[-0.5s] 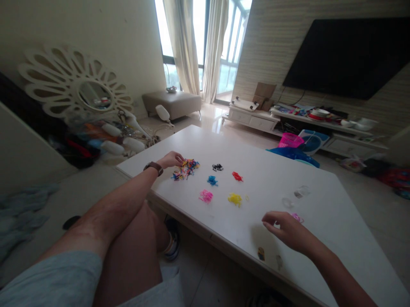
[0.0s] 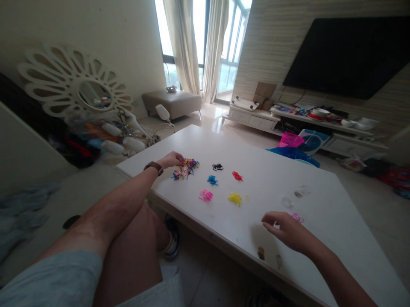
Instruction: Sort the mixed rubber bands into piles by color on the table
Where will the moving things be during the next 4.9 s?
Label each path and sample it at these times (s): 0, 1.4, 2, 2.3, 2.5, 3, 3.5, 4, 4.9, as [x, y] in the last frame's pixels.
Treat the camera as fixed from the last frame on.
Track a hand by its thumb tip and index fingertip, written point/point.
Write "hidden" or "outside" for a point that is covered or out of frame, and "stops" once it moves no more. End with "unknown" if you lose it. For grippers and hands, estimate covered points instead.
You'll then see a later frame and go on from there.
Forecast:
small bunch of mixed rubber bands: [181, 162] [240, 200] [240, 203] [238, 198] [230, 192] [226, 188] [233, 195] [238, 198] [239, 201]
yellow rubber band: hidden hidden [243, 206] [248, 199] [248, 201] hidden hidden hidden hidden
left hand: [184, 166]/[185, 164] [242, 201]/[242, 196] [241, 199]/[244, 200] [241, 197]/[243, 196] [236, 190]/[238, 189] [231, 185]/[234, 186] [236, 196]/[244, 196] [239, 204]/[245, 200] [239, 202]/[244, 195]
right hand: [264, 224]/[264, 229] [242, 207]/[243, 201] [243, 206]/[244, 208] [249, 200]/[250, 202] [249, 201]/[249, 201] [246, 194]/[244, 193] [242, 196]/[239, 193] [243, 201]/[241, 202] [242, 204]/[241, 205]

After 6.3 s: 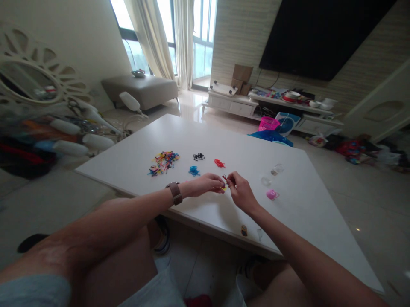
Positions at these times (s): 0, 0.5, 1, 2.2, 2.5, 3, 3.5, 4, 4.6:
left hand: [227, 187]/[225, 187] [228, 187]/[226, 189] [226, 183]/[225, 185] [227, 180]/[225, 183] [225, 177]/[223, 181] [192, 166]/[192, 167] [214, 175]/[213, 176] [226, 182]/[225, 184] [215, 168]/[212, 167]

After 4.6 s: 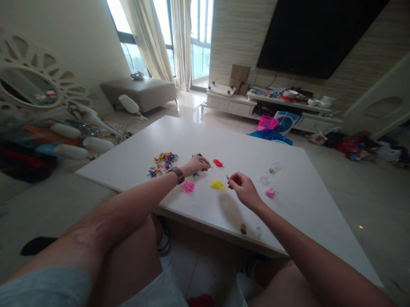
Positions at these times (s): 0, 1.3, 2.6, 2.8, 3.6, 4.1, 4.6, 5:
black rubber band: [228, 178] [233, 178] [192, 156] hidden hidden hidden hidden hidden
left hand: [213, 168]/[210, 168] [232, 178]/[231, 178] [197, 154]/[193, 153] unknown

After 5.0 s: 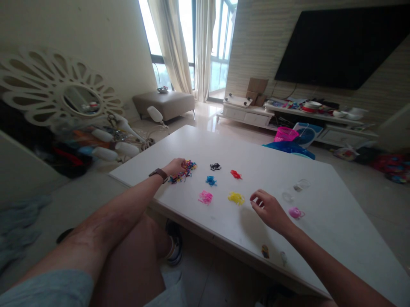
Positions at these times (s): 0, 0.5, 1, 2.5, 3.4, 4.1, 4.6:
small bunch of mixed rubber bands: hidden [182, 162] [186, 161] [240, 199] [244, 198] [246, 188] [248, 182]
red rubber band: hidden hidden hidden [249, 198] [253, 195] [234, 174] hidden
left hand: [185, 172]/[186, 169] [186, 166]/[185, 167] [191, 162]/[190, 162] [242, 194]/[243, 194] [255, 196]/[249, 199] [236, 171]/[235, 172] [249, 180]/[258, 180]
right hand: [253, 202]/[251, 204] [253, 203]/[251, 205] [252, 203]/[250, 206] [250, 199]/[250, 204] [255, 194]/[254, 199] [258, 197]/[256, 200] [261, 195]/[259, 195]

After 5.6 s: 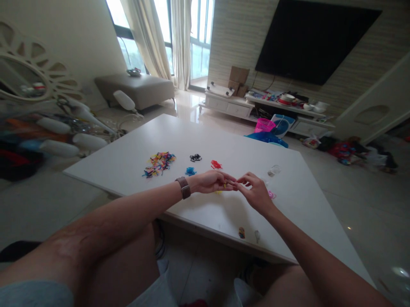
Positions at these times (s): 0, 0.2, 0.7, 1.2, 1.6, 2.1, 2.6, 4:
small bunch of mixed rubber bands: [227, 182] [225, 184] [219, 185] [213, 186] [208, 187] [221, 193] [221, 191] [222, 189]
left hand: [227, 184]/[236, 182] [231, 182]/[233, 184] [210, 182]/[208, 182] [190, 185]/[191, 182] [215, 178]/[219, 188] [221, 198]/[230, 195] [219, 195]/[228, 193] [231, 189]/[228, 192]
right hand: [236, 183]/[235, 185] [234, 183]/[235, 186] [229, 187]/[229, 187] [227, 189]/[227, 191] [225, 189]/[224, 190] [224, 194]/[222, 195] [231, 190]/[229, 192] [231, 186]/[232, 190]

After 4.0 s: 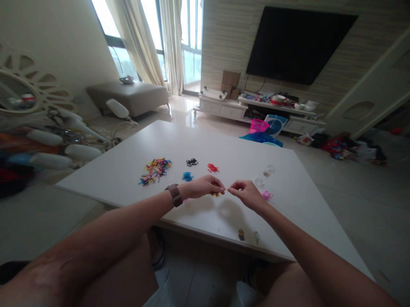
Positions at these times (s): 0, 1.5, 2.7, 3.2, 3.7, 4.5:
small bunch of mixed rubber bands: [219, 192] [218, 193] [219, 191] [218, 191] [221, 188] [226, 184]
red rubber band: [227, 189] [227, 188] [228, 187] [227, 185] [211, 169] hidden
left hand: [228, 192]/[225, 194] [229, 191]/[226, 195] [228, 189]/[227, 192] [224, 189]/[225, 192] [212, 171]/[211, 173] [222, 188]/[234, 179]

